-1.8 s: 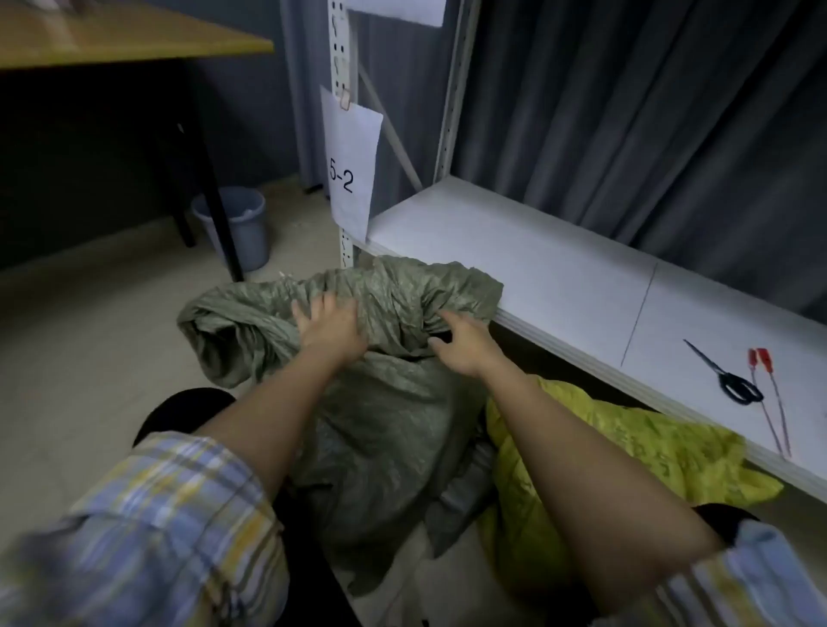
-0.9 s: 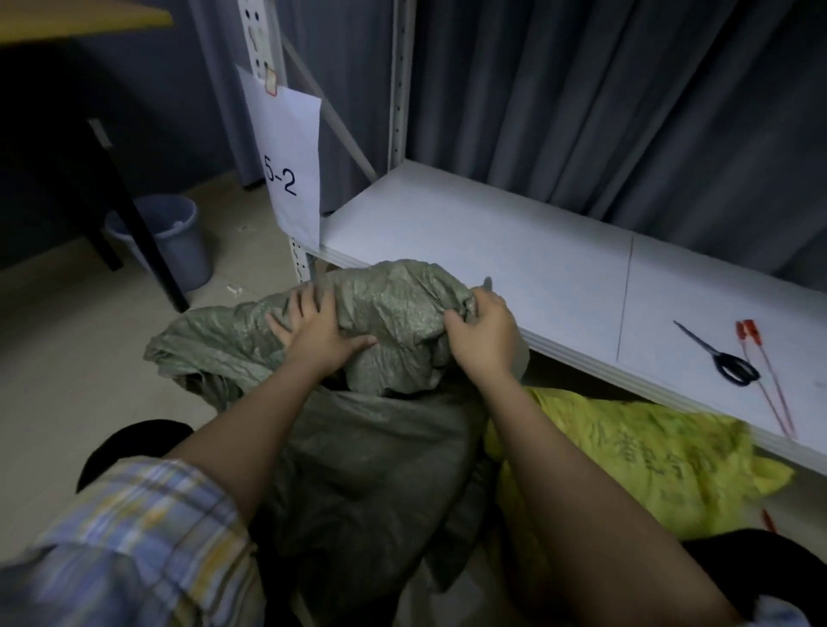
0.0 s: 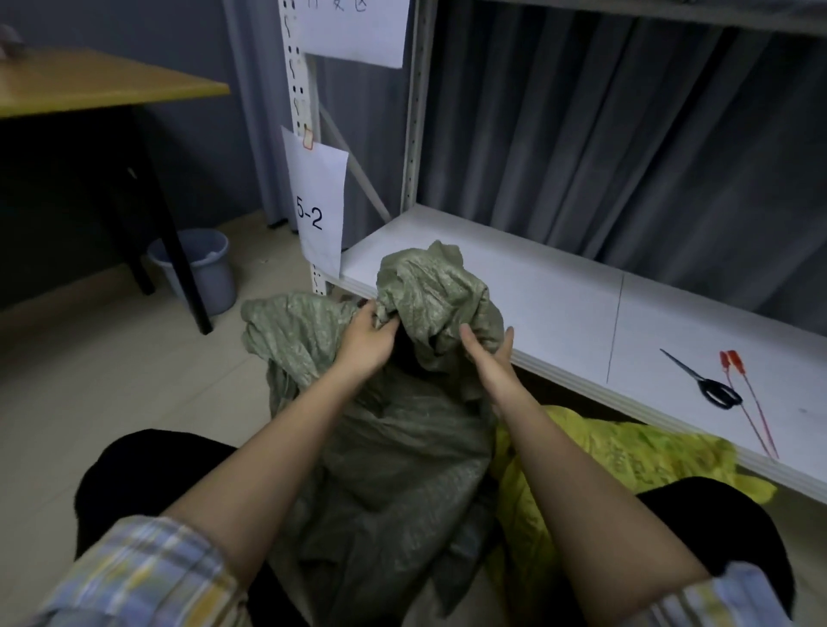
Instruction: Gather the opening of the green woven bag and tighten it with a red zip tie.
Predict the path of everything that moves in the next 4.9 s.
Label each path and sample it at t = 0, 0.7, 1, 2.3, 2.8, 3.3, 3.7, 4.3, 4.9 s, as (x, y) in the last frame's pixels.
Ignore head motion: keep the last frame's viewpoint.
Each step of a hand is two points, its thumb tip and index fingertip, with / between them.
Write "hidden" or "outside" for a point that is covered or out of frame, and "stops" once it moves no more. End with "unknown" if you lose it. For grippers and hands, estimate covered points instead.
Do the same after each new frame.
green woven bag: (394, 433) (374, 423) (382, 422) (417, 348) (408, 396) (402, 402) (401, 397) (411, 384) (383, 373)
left hand: (399, 310)/(396, 302) (317, 317)/(255, 309) (337, 332)/(327, 346) (375, 178)/(370, 187) (351, 270)/(346, 286) (397, 293)/(392, 287) (361, 275)/(363, 277) (435, 304)/(432, 297) (389, 276)/(396, 272)
right hand: (457, 318)/(503, 320) (435, 314)/(441, 318) (444, 313)/(457, 314) (513, 206)/(505, 223) (488, 279)/(483, 294) (426, 305)/(419, 302) (462, 292)/(461, 282) (432, 270)/(408, 264) (371, 312)/(374, 293)

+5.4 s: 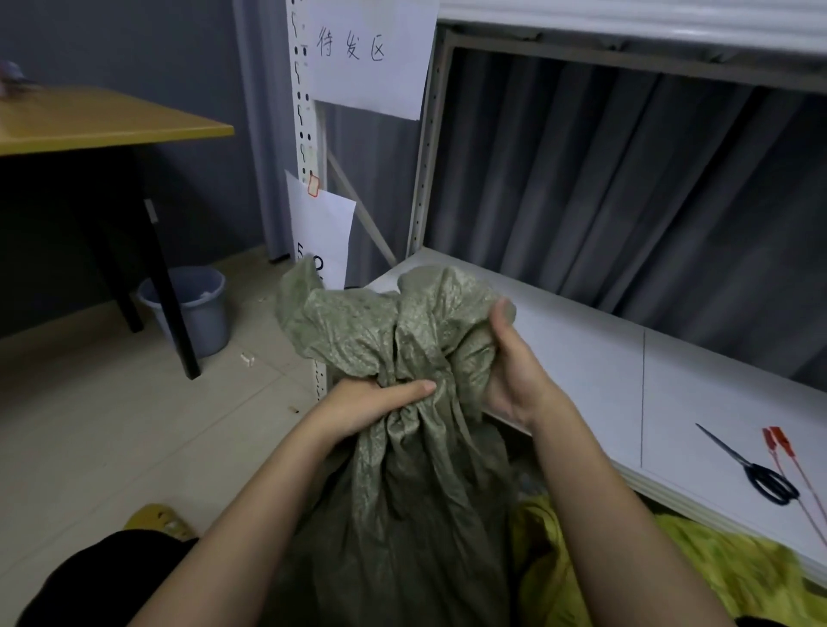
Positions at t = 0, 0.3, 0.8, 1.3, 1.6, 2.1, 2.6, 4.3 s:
green woven bag: (407, 472) (400, 443) (392, 398) (403, 369) (419, 362) (412, 347) (406, 353) (370, 408)
left hand: (439, 386)/(423, 363) (298, 268)/(382, 277) (402, 260)/(414, 263) (427, 246)/(400, 215) (474, 259)/(448, 230) (439, 184)/(386, 138) (438, 229)/(442, 218) (468, 269)/(450, 225)
right hand: (479, 298)/(426, 317) (462, 301)/(439, 301) (473, 214)/(412, 250) (443, 245)/(453, 208) (455, 206)/(443, 180) (521, 135)/(467, 131) (453, 184)/(447, 154) (383, 318)/(394, 325)

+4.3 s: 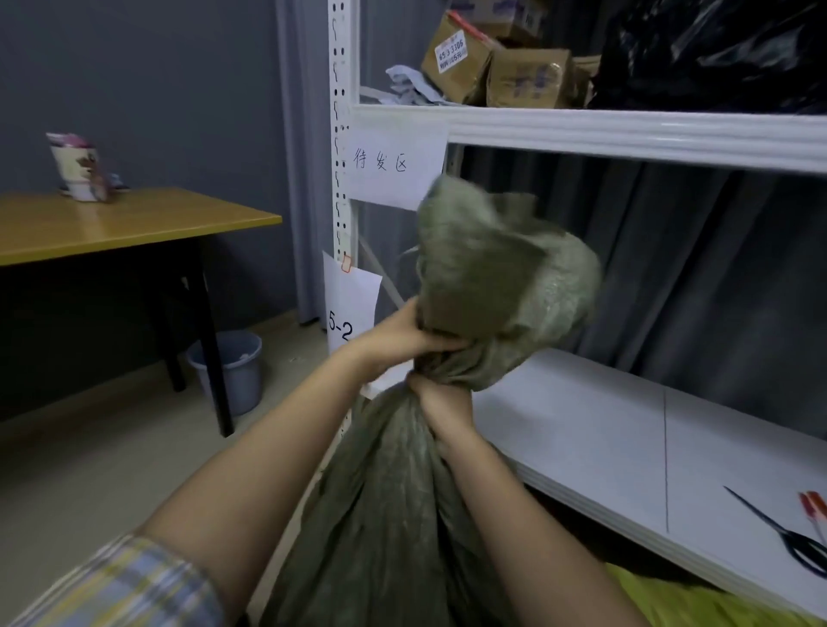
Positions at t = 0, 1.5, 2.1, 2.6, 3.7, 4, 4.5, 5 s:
green woven bag: (394, 459) (412, 544) (423, 563) (431, 564) (435, 576) (431, 588) (421, 585) (420, 596)
left hand: (474, 338)/(459, 302) (440, 443)/(436, 429) (453, 482)/(451, 465) (445, 455)/(423, 438) (436, 469)/(439, 457) (435, 457)/(434, 457) (430, 456)/(434, 458) (464, 506)/(466, 503)
right hand: (405, 379)/(414, 385) (418, 494)/(417, 487) (456, 460)/(434, 433) (441, 418)/(427, 404) (426, 474)/(461, 423) (425, 528)/(475, 467) (427, 504)/(457, 468) (416, 530)/(421, 491)

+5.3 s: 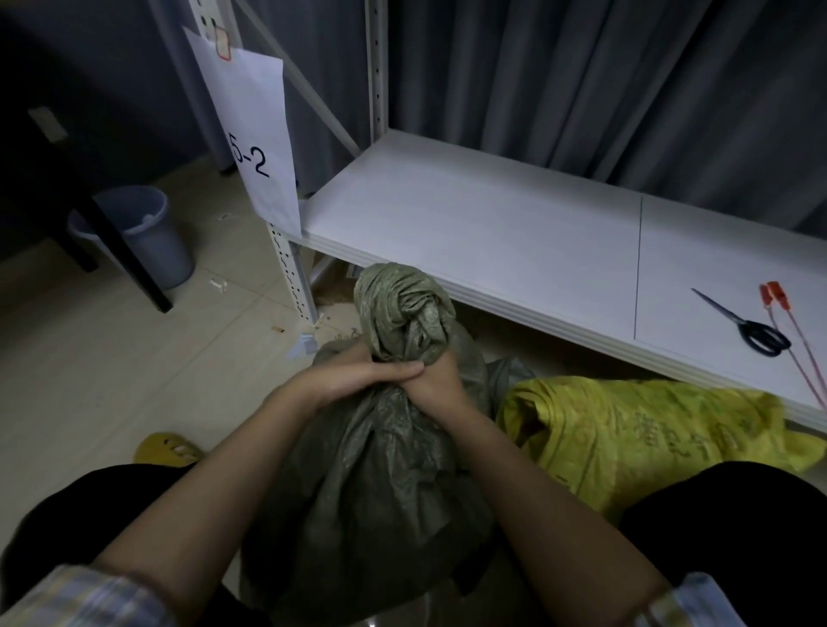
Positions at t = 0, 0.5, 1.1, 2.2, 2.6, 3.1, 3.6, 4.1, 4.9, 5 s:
green woven bag: (381, 452) (389, 446) (393, 448) (542, 391) (579, 386) (594, 385) (598, 387) (595, 390) (548, 406) (529, 417)
red zip tie: (786, 345) (786, 345) (786, 345) (786, 345) (786, 345) (792, 343) (790, 341) (803, 335) (630, 302) (596, 299)
left hand: (431, 369)/(424, 343) (407, 314)/(390, 313) (431, 334)/(415, 323) (633, 297)/(612, 289) (680, 309)/(656, 299) (687, 311)/(668, 302) (685, 314)/(666, 305) (684, 314)/(667, 304) (616, 308)/(599, 287) (586, 313)/(566, 291)
right hand: (389, 352)/(396, 324) (384, 400)/(437, 319) (402, 375)/(408, 334) (673, 331)/(660, 330) (799, 366)/(782, 362) (808, 360)/(808, 366) (811, 369)/(810, 360) (818, 347)/(824, 350) (652, 321)/(651, 327) (619, 315)/(614, 321)

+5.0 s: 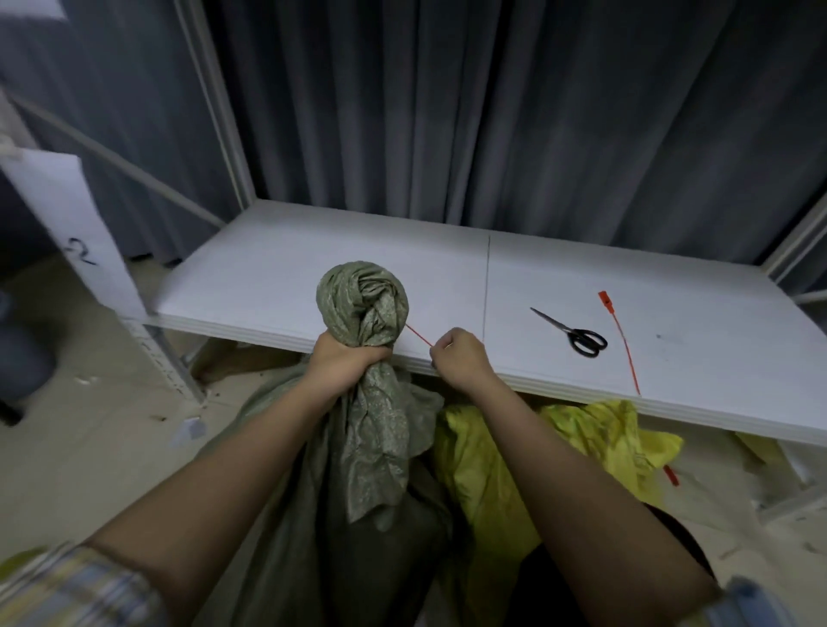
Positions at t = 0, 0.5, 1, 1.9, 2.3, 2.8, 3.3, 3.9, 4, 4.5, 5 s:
green woven bag: (355, 465) (248, 532) (248, 533) (251, 526) (239, 525) (224, 533) (216, 535) (219, 530) (221, 526) (241, 542) (250, 546)
red zip tie: (419, 335) (186, 382) (179, 384) (146, 445) (134, 471) (226, 435) (218, 431) (217, 427) (217, 427) (217, 424) (214, 410)
left hand: (394, 352)/(379, 334) (271, 420)/(260, 385) (272, 431)/(256, 374) (266, 412)/(243, 395) (258, 398)/(249, 384) (242, 417)/(237, 414) (236, 422)/(250, 399) (217, 431)/(223, 428) (230, 432)/(229, 427) (221, 440)/(239, 409) (227, 407)/(227, 417)
right hand: (437, 347)/(433, 353) (284, 407)/(273, 409) (284, 419)/(279, 412) (314, 404)/(311, 404) (277, 425)/(278, 423) (219, 428)/(227, 420) (208, 425)/(219, 421) (214, 438)/(212, 439) (223, 431)/(214, 429) (244, 420)/(253, 415) (238, 437)/(238, 425)

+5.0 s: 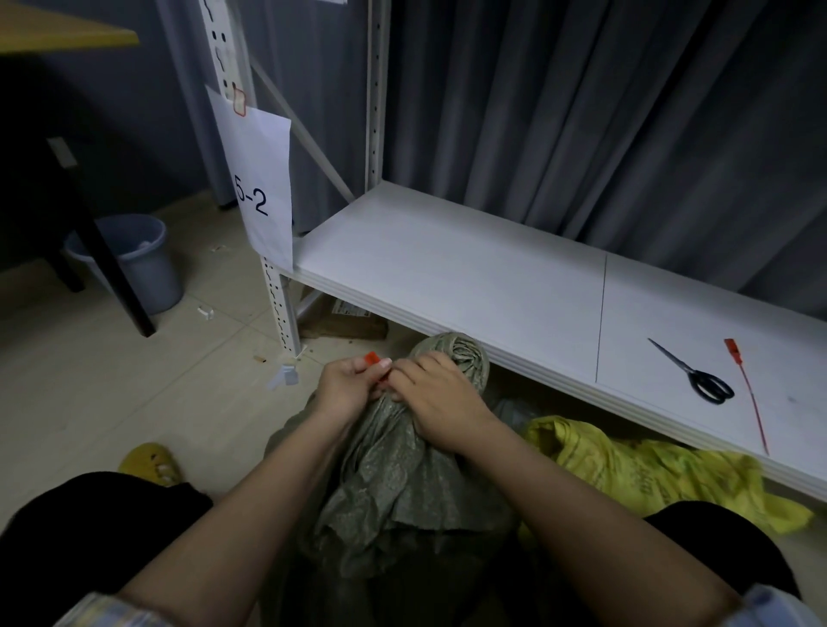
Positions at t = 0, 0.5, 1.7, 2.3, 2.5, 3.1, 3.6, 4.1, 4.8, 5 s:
green woven bag: (401, 491) (397, 496) (395, 505) (395, 499) (393, 501) (392, 510) stops
red zip tie: (379, 365) (377, 377) (374, 378) (378, 375) (380, 377) (379, 380) (382, 379) (386, 381) (389, 387) (392, 390)
left hand: (389, 365)/(392, 374) (376, 363)/(386, 368) (376, 355)/(373, 370) (372, 366)/(383, 360) (373, 370)/(385, 365) (370, 365)/(373, 371) (375, 369)/(377, 374) (380, 375)/(383, 379) (385, 384)/(387, 393) (391, 391)/(392, 397)
right hand: (402, 394)/(398, 384) (413, 387)/(415, 395) (398, 395)/(403, 404) (397, 391)/(397, 400) (398, 384)/(398, 393) (393, 387)/(393, 397) (394, 388)/(396, 399) stops

